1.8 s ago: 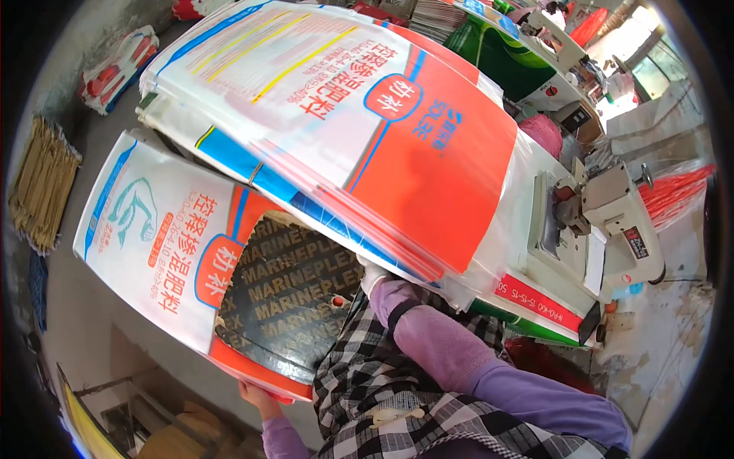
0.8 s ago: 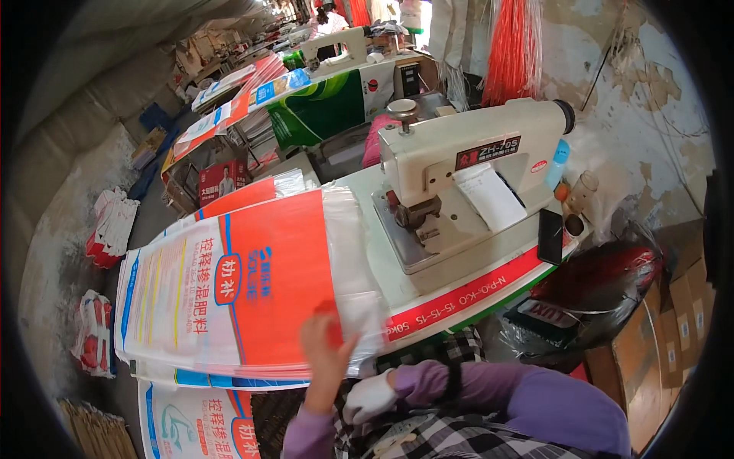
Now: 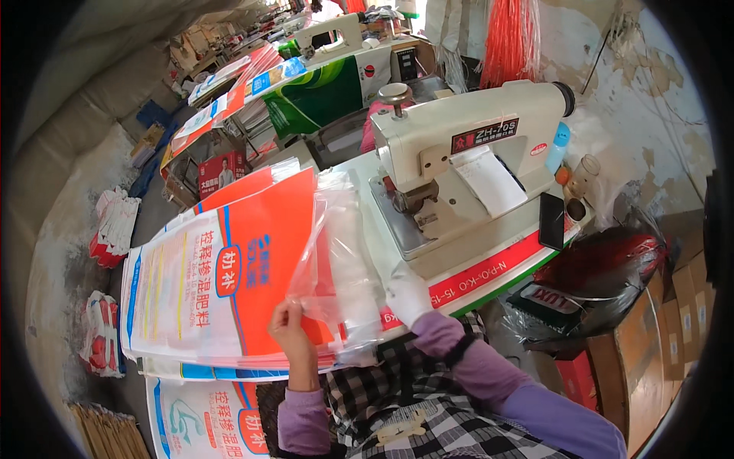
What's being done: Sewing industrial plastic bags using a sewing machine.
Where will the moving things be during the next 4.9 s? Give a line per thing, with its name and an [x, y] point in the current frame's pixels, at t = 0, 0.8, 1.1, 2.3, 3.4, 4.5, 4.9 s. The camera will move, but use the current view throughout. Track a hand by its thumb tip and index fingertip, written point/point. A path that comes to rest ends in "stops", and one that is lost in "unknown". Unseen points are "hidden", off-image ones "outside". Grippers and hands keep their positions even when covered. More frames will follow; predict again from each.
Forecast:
orange and white fertilizer bag: [224, 275] [222, 274] [222, 276] [227, 311] [284, 289] [278, 248] [290, 251]
left hand: [297, 301]/[297, 300] [299, 300]/[307, 314] [308, 316]/[307, 320] [254, 413]/[254, 417] [320, 197]/[331, 194] [345, 312]/[346, 317] [411, 314]/[419, 314]
right hand: [379, 293]/[386, 282] [322, 327]/[311, 320] [327, 328]/[317, 324] [339, 240]/[351, 214] [430, 318]/[426, 311] [398, 269]/[392, 258] [398, 296]/[390, 285]

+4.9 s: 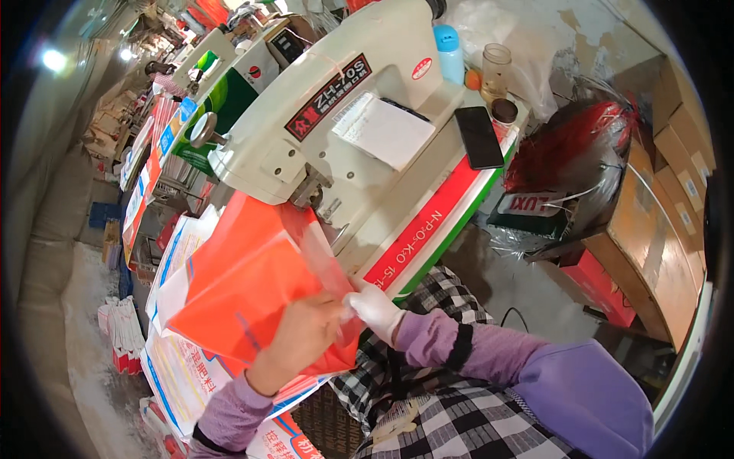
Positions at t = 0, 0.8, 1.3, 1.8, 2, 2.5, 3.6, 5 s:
orange and white fertilizer bag: [247, 287] [265, 301] [217, 255] [243, 298] [247, 306] [238, 284] [226, 294] [222, 280]
left hand: [344, 319]/[354, 314] [266, 274]/[269, 265] [345, 252]/[338, 226] [383, 375]/[366, 372] [411, 378]/[403, 367] [302, 368]/[315, 354] [284, 324]/[281, 289] [210, 378]/[209, 361]
right hand: [337, 298]/[330, 287] [361, 300]/[351, 266] [342, 286]/[339, 258] [381, 329]/[364, 307] [351, 286]/[353, 255] [325, 249]/[321, 221] [351, 372]/[344, 361] [301, 297]/[305, 292]

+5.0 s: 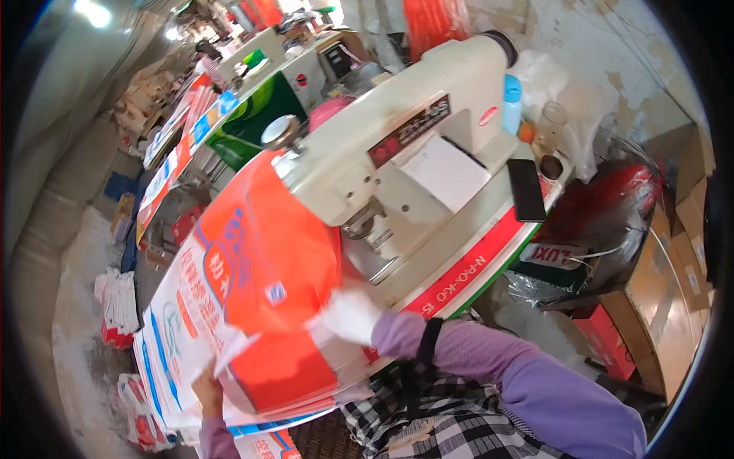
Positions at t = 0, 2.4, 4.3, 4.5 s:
orange and white fertilizer bag: [241, 287] outside [305, 444] [305, 444]
orange and white fertilizer bag: [213, 399] [213, 399] [199, 361] [202, 359]
left hand: [208, 381]/[209, 363] [310, 433]/[295, 429] [296, 355]/[290, 347] [297, 365]/[299, 368]
right hand: [326, 319]/[330, 315] [348, 433]/[344, 431] [293, 360]/[299, 353] [302, 367]/[300, 362]

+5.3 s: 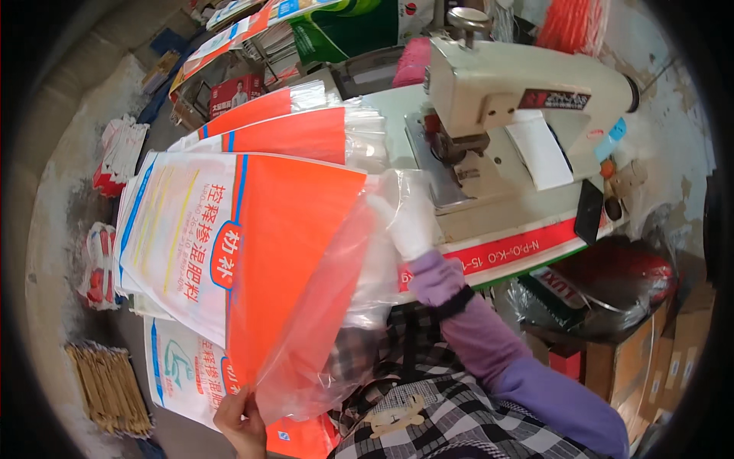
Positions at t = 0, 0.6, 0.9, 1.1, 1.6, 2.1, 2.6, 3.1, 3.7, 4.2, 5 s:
orange and white fertilizer bag: [229, 255] [227, 272] [191, 289] [298, 220] [359, 211] [360, 209] [355, 163] [308, 191] [336, 210] [343, 169] [331, 164]
left hand: [251, 395]/[249, 394] [250, 402]/[251, 397] [111, 246]/[118, 240] [318, 121]/[330, 115] [401, 151]/[413, 151] [402, 159]/[419, 158] [360, 288]/[394, 259] [393, 292]/[402, 303] [416, 346]/[415, 338] [405, 182]/[398, 159] [393, 327]/[389, 301]
right hand: [364, 200]/[378, 185] [349, 219]/[340, 205] [276, 343]/[278, 335] [449, 276]/[443, 261] [474, 321]/[476, 299] [472, 328]/[471, 315] [457, 263]/[453, 246] [422, 251]/[402, 247] [452, 322]/[449, 289] [446, 258]/[451, 230] [434, 258]/[420, 261]

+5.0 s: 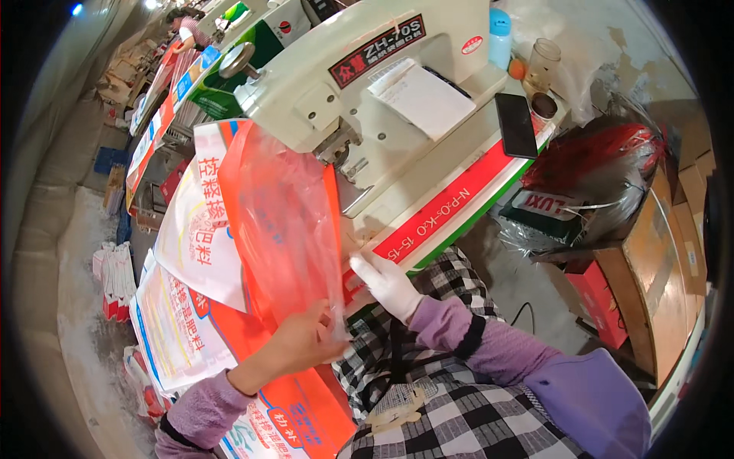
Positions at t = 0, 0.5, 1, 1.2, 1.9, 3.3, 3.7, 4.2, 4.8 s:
orange and white fertilizer bag: [247, 224] [246, 231] [253, 239] [260, 218] [218, 207] [231, 283] [238, 299] [226, 251] [212, 317]
left hand: [341, 340]/[332, 317] [351, 320]/[353, 310] [367, 329]/[372, 323] [252, 257]/[256, 252] [97, 194]/[109, 203] [349, 211]/[340, 184] [384, 270]/[383, 247] [199, 367]/[192, 337] [232, 394]/[233, 387]
right hand: [354, 263]/[352, 268] [352, 318]/[344, 291] [371, 262]/[369, 219] [374, 260]/[367, 213] [334, 234]/[339, 214] [379, 344]/[405, 345] [413, 316]/[420, 322] [367, 295]/[382, 288] [273, 308]/[270, 293]

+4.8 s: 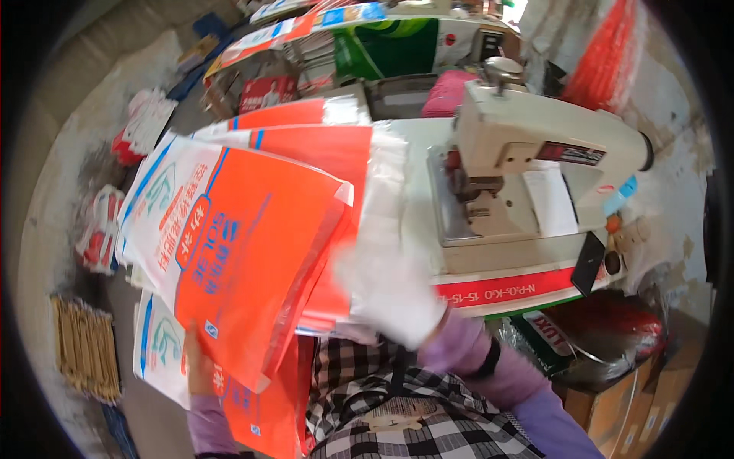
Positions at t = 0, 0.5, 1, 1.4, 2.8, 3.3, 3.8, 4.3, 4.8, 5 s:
orange and white fertilizer bag: [224, 235] [188, 281] [215, 391] [205, 380] [196, 334] stops
orange and white fertilizer bag: [304, 149] [304, 149] [304, 149] [304, 149] [304, 149] [304, 149] [234, 206] [234, 207] [233, 215] [229, 210]
left hand: [192, 319]/[196, 311] [188, 399]/[194, 387] outside [270, 449]/[260, 452] [191, 343]/[183, 332] [359, 330]/[355, 311] [350, 276]/[350, 276] [308, 265]/[309, 265] [332, 289]/[333, 284] [333, 276]/[327, 260]
right hand: [341, 286]/[347, 271] [308, 261]/[289, 251] [315, 345]/[301, 343] [311, 359]/[308, 354] unknown

